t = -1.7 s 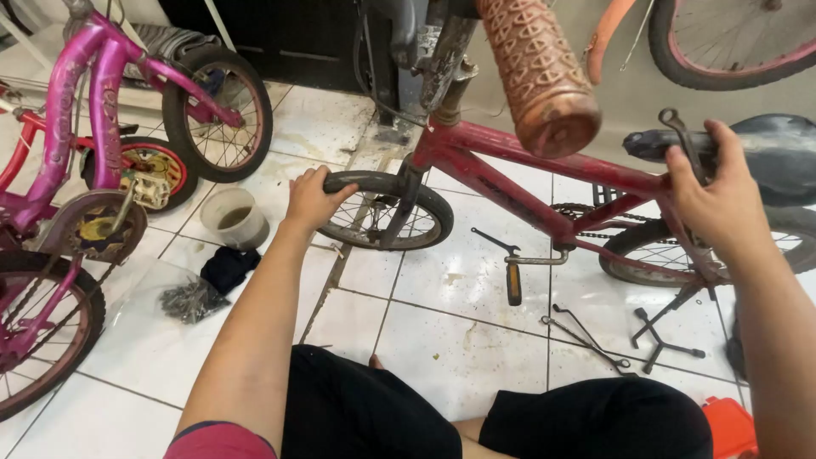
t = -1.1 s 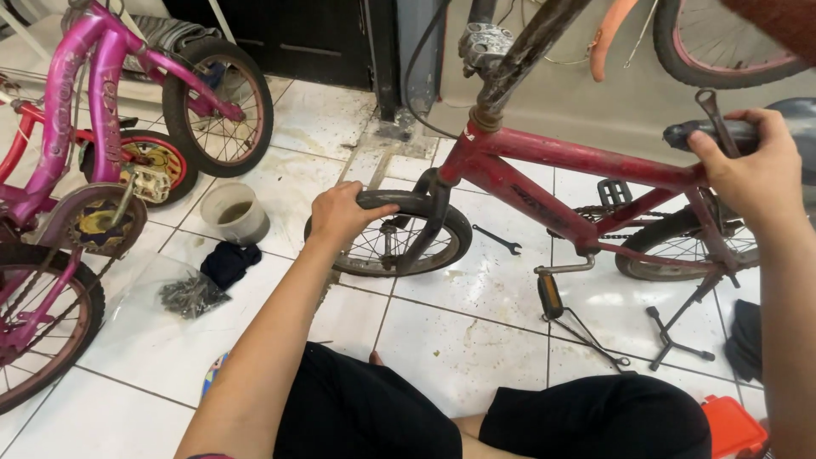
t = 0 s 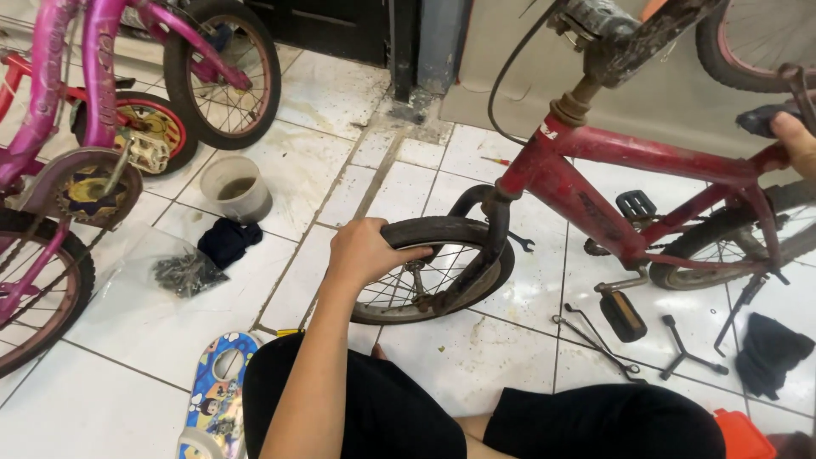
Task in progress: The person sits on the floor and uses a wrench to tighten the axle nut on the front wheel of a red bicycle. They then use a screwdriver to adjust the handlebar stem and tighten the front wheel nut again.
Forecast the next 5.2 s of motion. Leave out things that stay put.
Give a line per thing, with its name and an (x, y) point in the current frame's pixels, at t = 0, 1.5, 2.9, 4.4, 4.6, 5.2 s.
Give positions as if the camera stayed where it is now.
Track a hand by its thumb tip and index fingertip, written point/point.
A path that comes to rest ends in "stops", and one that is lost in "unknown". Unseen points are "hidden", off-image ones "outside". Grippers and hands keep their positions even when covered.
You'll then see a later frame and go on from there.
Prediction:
red bicycle: (593, 210) (527, 172) (506, 183) stops
dark offset ring wrench: (803, 102) (601, 68) (432, 315) (428, 321) (414, 330) (458, 372)
left hand: (433, 251)/(387, 251) (356, 243)/(352, 242) (357, 236)/(356, 231) (362, 237)/(353, 234) (353, 237)/(352, 236) (351, 237)/(349, 238)
right hand: (766, 114)/(746, 116) (584, 69)/(604, 80) (430, 324)/(425, 308) (427, 319)/(418, 324) (412, 323)/(402, 329) (461, 378)/(478, 390)

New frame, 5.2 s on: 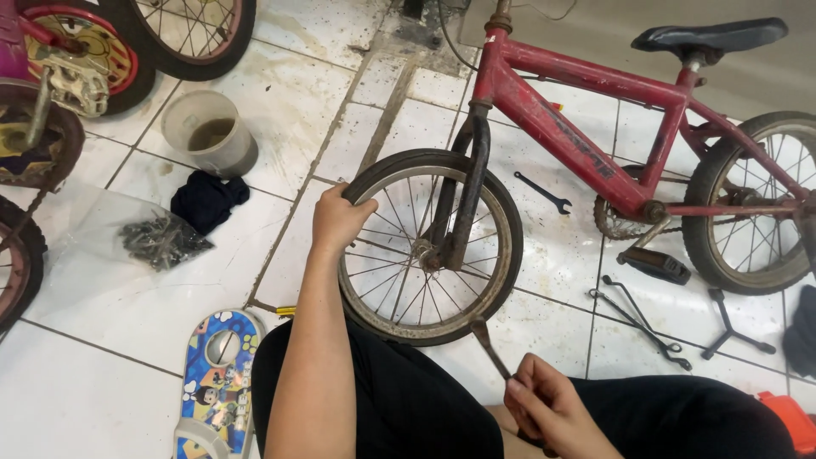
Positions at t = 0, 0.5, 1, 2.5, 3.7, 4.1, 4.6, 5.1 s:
dark offset ring wrench: (507, 376) (476, 328) (470, 302) (566, 345) (555, 331) stops
shiny silver ring wrench: (634, 321) (634, 321) (634, 321) (634, 321) (592, 331) (557, 322) (587, 312) (549, 303)
right hand: (509, 382)/(529, 395) (469, 328)/(466, 337) (465, 303)/(475, 324) (568, 342)/(562, 342) (568, 355)/(543, 331) (543, 356)/(547, 340) (571, 332)/(568, 334) (634, 319)/(647, 306)

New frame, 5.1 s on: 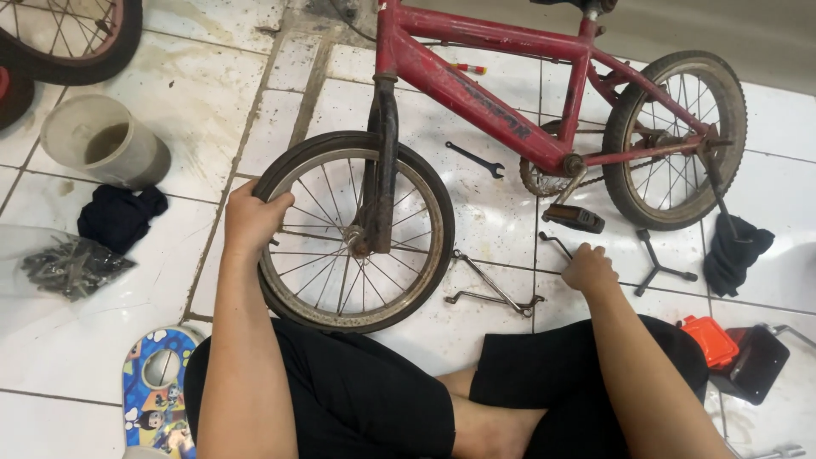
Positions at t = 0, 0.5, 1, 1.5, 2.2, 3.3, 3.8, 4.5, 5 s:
long offset ring wrench: (574, 260) (494, 291) (464, 303) (448, 306) (409, 273) (394, 280) (395, 279) (402, 280) (395, 283)
left hand: (292, 202)/(283, 201) (289, 199)/(281, 200) (295, 201)/(283, 198) (299, 201)/(285, 197) (298, 199)/(286, 196) (288, 205)/(281, 202) (290, 205)/(280, 204) (290, 208)/(282, 207) (276, 214)/(274, 211)
right hand: (573, 271)/(584, 256) (485, 277)/(478, 279) (472, 295)/(453, 283) (446, 291)/(432, 289) (401, 269)/(397, 263) (389, 270)/(384, 275) (393, 272)/(387, 282) (401, 275)/(414, 305) (394, 278)/(406, 309)

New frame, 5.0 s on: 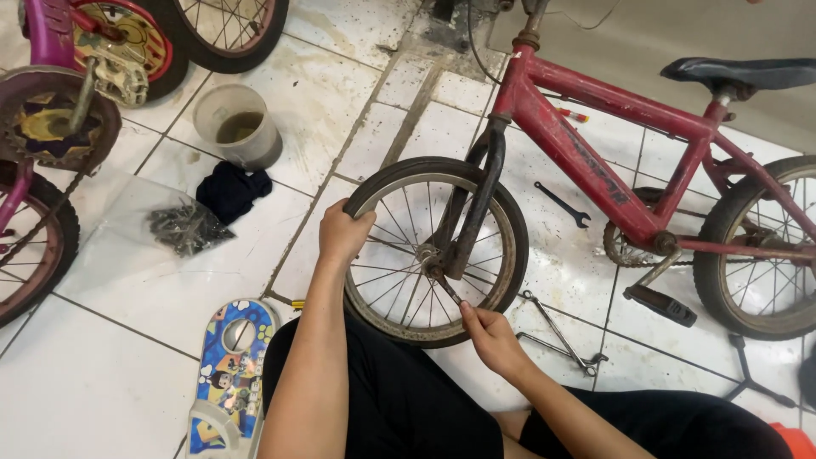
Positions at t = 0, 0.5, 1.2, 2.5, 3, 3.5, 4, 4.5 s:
red bicycle: (589, 168) (584, 178) (602, 184) (594, 183) (592, 181) (611, 211) (613, 205) (608, 211)
long offset ring wrench: (467, 310) (463, 310) (478, 305) (490, 315) (478, 309) (465, 312) (464, 305) (463, 316)
left hand: (371, 220)/(367, 217) (368, 221)/(362, 217) (395, 206)/(378, 202) (409, 206)/(392, 205) (400, 205)/(380, 226) (395, 206)/(375, 229) (499, 183)/(466, 160) (510, 177)/(510, 154)
right hand: (464, 304)/(469, 337) (459, 303)/(464, 335) (472, 295)/(479, 327) (484, 302)/(478, 315) (476, 301)/(474, 325) (464, 306)/(459, 327) (459, 301)/(464, 324) (459, 303)/(465, 328)

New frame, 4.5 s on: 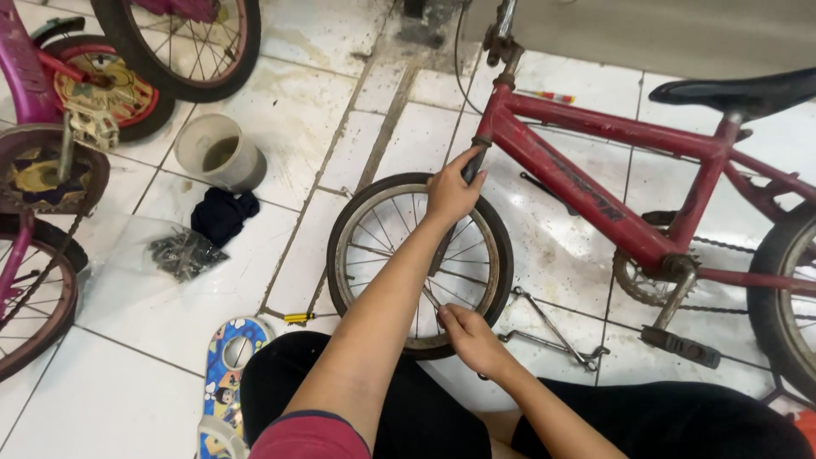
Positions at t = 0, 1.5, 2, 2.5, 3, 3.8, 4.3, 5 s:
red bicycle: (589, 198) (589, 199) (579, 220) (579, 220) (578, 199) (584, 194) stops
long offset ring wrench: (446, 319) (449, 321) (477, 359) (491, 355) (477, 319) (460, 307) (435, 317) (457, 303)
left hand: (485, 172)/(484, 148) (466, 211)/(455, 190) (437, 335)/(416, 348) (468, 370)/(452, 414) (449, 206)/(437, 179) (505, 195)/(484, 196) (494, 192)/(476, 197) (508, 191)/(479, 195)
right hand: (441, 306)/(449, 332) (443, 306)/(437, 327) (504, 313)/(452, 346) (498, 364)/(474, 351) (482, 318)/(465, 323) (453, 301)/(448, 305) (432, 312)/(423, 328) (447, 294)/(457, 323)

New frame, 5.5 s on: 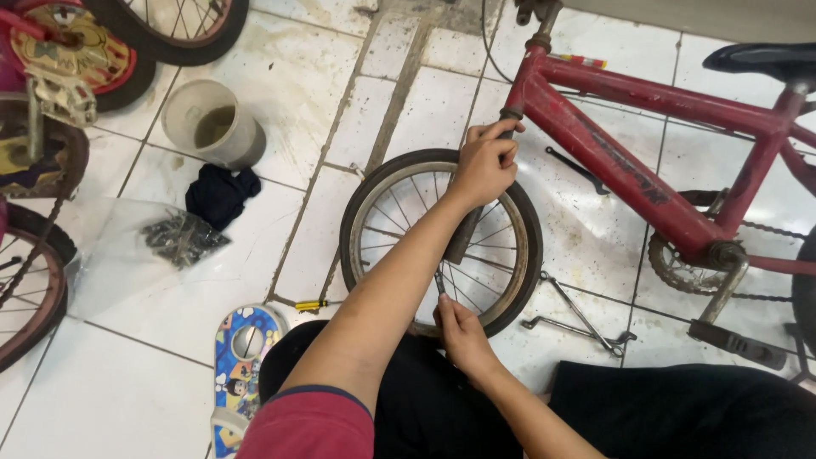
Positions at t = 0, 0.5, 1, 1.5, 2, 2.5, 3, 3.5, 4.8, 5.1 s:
long offset ring wrench: (446, 310) (519, 370) (504, 319) (477, 290) (497, 303) (495, 286) (498, 291) (490, 280) (504, 286) (501, 287)
left hand: (508, 166)/(501, 170) (514, 187)/(499, 140) (384, 192)/(368, 168) (390, 193)/(368, 182) (387, 189)/(367, 191) (390, 187)/(366, 187) (523, 206)/(548, 168) (522, 209)/(503, 190) (492, 198)/(488, 136) (491, 202)/(490, 148)
right hand: (442, 294)/(446, 324) (514, 377)/(508, 362) (525, 320)/(497, 311) (480, 298)/(469, 286) (492, 298)/(480, 287) (485, 281)/(474, 275) (484, 283)/(472, 276) (485, 276)/(476, 284) (491, 277)/(510, 306) (497, 286)/(507, 314)

